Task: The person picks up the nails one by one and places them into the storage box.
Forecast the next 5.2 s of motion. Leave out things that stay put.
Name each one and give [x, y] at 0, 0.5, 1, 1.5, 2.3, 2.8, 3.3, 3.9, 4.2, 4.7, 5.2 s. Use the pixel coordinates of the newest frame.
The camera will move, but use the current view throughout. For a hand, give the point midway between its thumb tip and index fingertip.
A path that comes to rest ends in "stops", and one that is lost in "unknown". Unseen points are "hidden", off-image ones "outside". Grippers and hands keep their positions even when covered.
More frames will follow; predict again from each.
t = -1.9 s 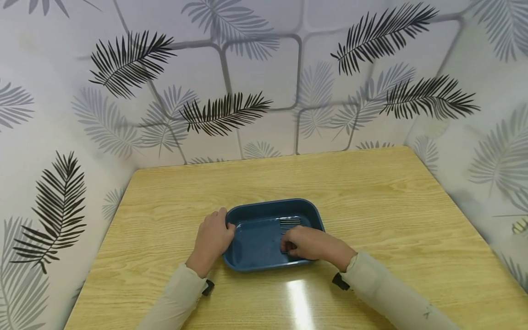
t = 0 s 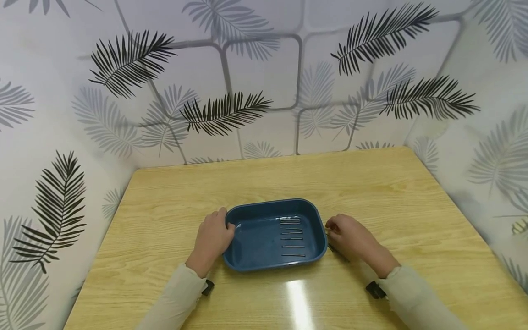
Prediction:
thin metal nail: [332, 234] hidden hidden hidden [334, 218] [327, 213] [302, 222] [276, 245] [273, 249] [265, 251] [266, 251]
right hand: [324, 224] [322, 226] [321, 229] [321, 230] [327, 213] [320, 210] [299, 220] [276, 239] [271, 242] [265, 245] [264, 244]

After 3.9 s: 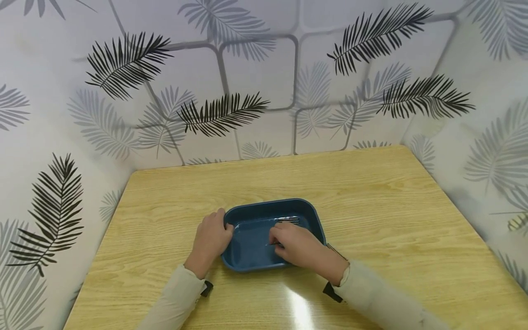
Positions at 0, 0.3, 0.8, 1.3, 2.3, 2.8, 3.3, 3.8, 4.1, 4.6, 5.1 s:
thin metal nail: [274, 245] [271, 249] [264, 252] stops
right hand: [274, 239] [269, 243] [263, 245] [262, 244] [310, 216] [323, 230] [326, 238] stops

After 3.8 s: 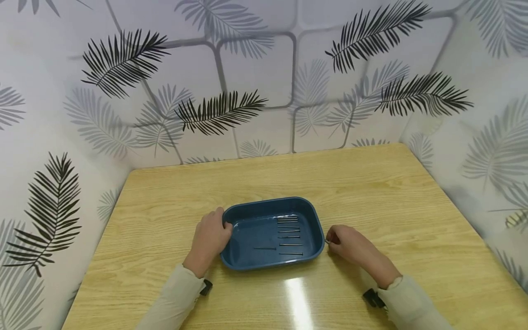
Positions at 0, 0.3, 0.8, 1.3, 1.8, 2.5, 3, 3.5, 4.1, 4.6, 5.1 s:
thin metal nail: [332, 242] [331, 242] [331, 242] [331, 240] [334, 226] [320, 216] [289, 224] [267, 247] [263, 255] [265, 259] [266, 260]
right hand: [325, 236] [324, 236] [325, 236] [325, 234] [327, 222] [313, 211] [286, 221] [264, 240] [259, 245] stops

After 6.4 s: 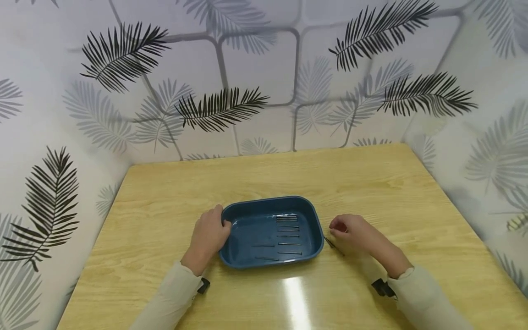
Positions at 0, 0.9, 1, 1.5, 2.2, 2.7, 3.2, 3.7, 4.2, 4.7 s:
thin metal nail: [336, 247] [332, 243] [332, 243] [334, 241] [338, 221] [328, 217] [297, 224] [267, 234] [263, 239] [262, 242]
right hand: [327, 226] [331, 239] [331, 240] [330, 238] [333, 217] [321, 213] [294, 219] [266, 227] [261, 230] [263, 231]

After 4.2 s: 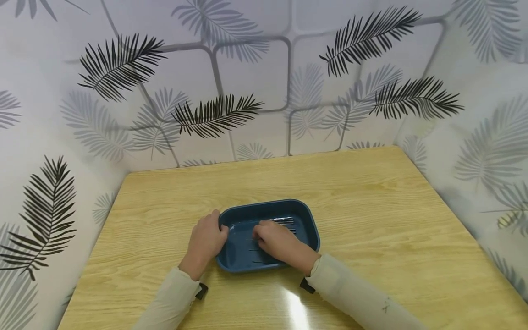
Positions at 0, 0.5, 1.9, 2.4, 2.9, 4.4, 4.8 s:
thin metal nail: [258, 240] [257, 242] [248, 225] stops
right hand: [258, 233] [260, 234] [316, 207] [316, 226] [313, 231] [309, 236] [317, 217]

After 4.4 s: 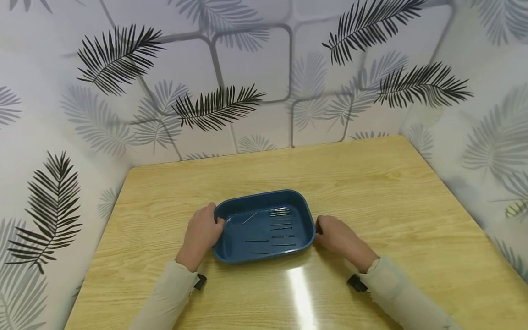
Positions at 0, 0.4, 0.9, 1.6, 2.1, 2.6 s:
thin metal nail: hidden [323, 210] [303, 210] [264, 221] [260, 227] hidden
right hand: [313, 228] [320, 210] [301, 208] [266, 218] [262, 223] unknown

